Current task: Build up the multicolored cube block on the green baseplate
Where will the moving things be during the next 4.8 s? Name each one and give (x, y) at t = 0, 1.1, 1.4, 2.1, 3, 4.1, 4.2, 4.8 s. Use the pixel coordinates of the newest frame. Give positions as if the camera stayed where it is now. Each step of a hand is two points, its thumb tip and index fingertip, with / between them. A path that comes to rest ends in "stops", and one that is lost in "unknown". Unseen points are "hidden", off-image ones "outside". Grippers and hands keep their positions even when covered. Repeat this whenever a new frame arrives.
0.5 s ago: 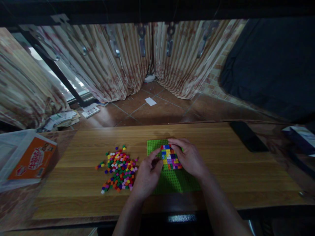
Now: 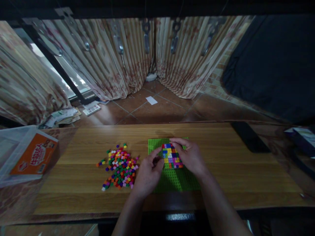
left hand: (165, 160)/(166, 148) (165, 159)/(166, 149) (160, 153)/(159, 146) (161, 152)/(159, 148) (164, 158)/(164, 150) (170, 161)/(166, 147) (169, 161)/(166, 149) (111, 150)/(112, 147)
right hand: (173, 143)/(169, 141) (172, 142)/(168, 142) (179, 140)/(175, 138) (179, 143)/(178, 143) (176, 144)/(170, 146) (178, 139)/(174, 138) (181, 137)/(177, 136) (139, 169)/(135, 170)

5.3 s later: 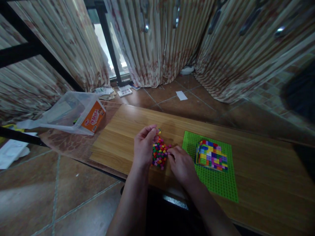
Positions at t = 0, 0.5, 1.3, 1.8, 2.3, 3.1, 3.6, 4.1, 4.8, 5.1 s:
small pink cube: (168, 153) (202, 143) (216, 144) (216, 144) (216, 144) hidden hidden hidden hidden hidden
left hand: (159, 129)/(157, 127) (177, 136)/(175, 134) (200, 155)/(201, 151) (201, 156)/(203, 152) (201, 156)/(202, 152) (201, 156)/(203, 153) (201, 156)/(204, 154) (197, 156)/(200, 154) (154, 128)/(152, 127) (156, 129)/(154, 127)
right hand: (170, 154)/(165, 155) (204, 145)/(198, 140) (218, 145)/(213, 145) (216, 145)/(213, 143) (219, 145)/(215, 141) (215, 142)/(211, 141) (217, 141)/(210, 142) (213, 138)/(205, 140) (173, 149)/(167, 146) (170, 146)/(166, 148)

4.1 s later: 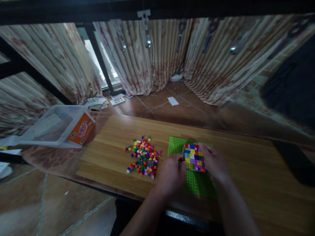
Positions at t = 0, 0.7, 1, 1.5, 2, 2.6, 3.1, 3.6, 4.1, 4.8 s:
small magenta cube: (160, 153) (159, 154) (159, 153) (201, 147) (196, 147) (197, 148) (197, 149) hidden hidden hidden
left hand: (185, 162)/(189, 160) (140, 138)/(139, 136) (142, 138)/(141, 137) (162, 143)/(160, 141) (187, 158)/(183, 149) (189, 160)/(187, 152) (189, 161)/(189, 151) (189, 161)/(188, 152) (189, 163)/(188, 152) (154, 139)/(156, 137)
right hand: (199, 143)/(193, 145) (162, 156)/(158, 154) (160, 153)/(157, 156) (205, 147)/(202, 148) (200, 148)/(197, 150) (200, 147)/(197, 149) (200, 148)/(197, 150) (198, 142)/(192, 143) (194, 144)/(192, 146) (187, 150)/(186, 148)

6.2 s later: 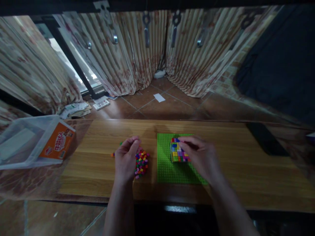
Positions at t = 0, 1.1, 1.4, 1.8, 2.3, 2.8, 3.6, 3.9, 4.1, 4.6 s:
left hand: (141, 140)/(140, 139) (149, 141)/(146, 140) (149, 142)/(148, 140) (150, 142)/(148, 141) (150, 143)/(148, 141) (149, 143)/(149, 141) (133, 141)/(133, 139) (124, 140)/(124, 138) stops
right hand: (180, 143)/(177, 141) (189, 141)/(184, 134) (185, 143)/(180, 138) (185, 143)/(180, 139) (188, 139)/(187, 135) (182, 140)/(181, 138) (187, 138)/(183, 137) (150, 167)/(146, 170) (151, 165)/(146, 167) (147, 162)/(145, 164)

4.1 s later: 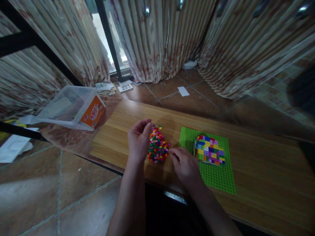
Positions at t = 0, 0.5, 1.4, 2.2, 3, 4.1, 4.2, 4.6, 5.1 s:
small light pink cube: hidden hidden hidden hidden hidden hidden hidden (158, 156) (194, 139)
left hand: (154, 123)/(153, 121) (154, 124)/(154, 122) (194, 144)/(191, 139) (202, 154)/(198, 142) (202, 155)/(200, 144) (143, 122)/(142, 120) (144, 123)/(142, 120) (150, 123)/(149, 122) (196, 140)/(193, 149)
right hand: (172, 154)/(167, 154) (168, 150)/(164, 151) (220, 143)/(212, 143) (219, 142)/(215, 140) (214, 139)/(212, 139) (157, 163)/(153, 165) (156, 162)/(154, 165) (159, 157)/(157, 159) (194, 142)/(191, 141)

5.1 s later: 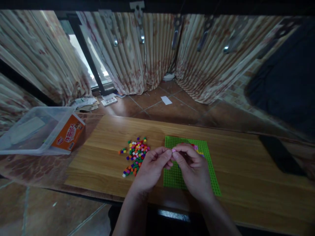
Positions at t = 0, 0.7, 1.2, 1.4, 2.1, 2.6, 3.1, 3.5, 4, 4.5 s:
small light pink cube: (174, 150) (194, 148) (196, 150) (193, 150) (194, 150) (192, 148) (192, 148) (193, 149) hidden hidden
small green cube: hidden hidden hidden hidden hidden hidden hidden hidden (182, 154) (202, 151)
left hand: (175, 152)/(175, 161) (179, 155)/(176, 161) (180, 155)/(179, 161) (181, 156)/(179, 162) (181, 157)/(180, 164) (181, 158)/(181, 164) (184, 160)/(183, 167) (183, 159)/(182, 165) (185, 154)/(184, 159) (182, 155)/(182, 158)
right hand: (174, 153)/(172, 152) (196, 149)/(193, 151) (197, 150)/(193, 153) (195, 151)/(193, 153) (194, 150)/(193, 151) (193, 148)/(194, 149) (191, 148)/(194, 149) (195, 147)/(195, 150) (184, 157)/(180, 154) (202, 152)/(201, 152)

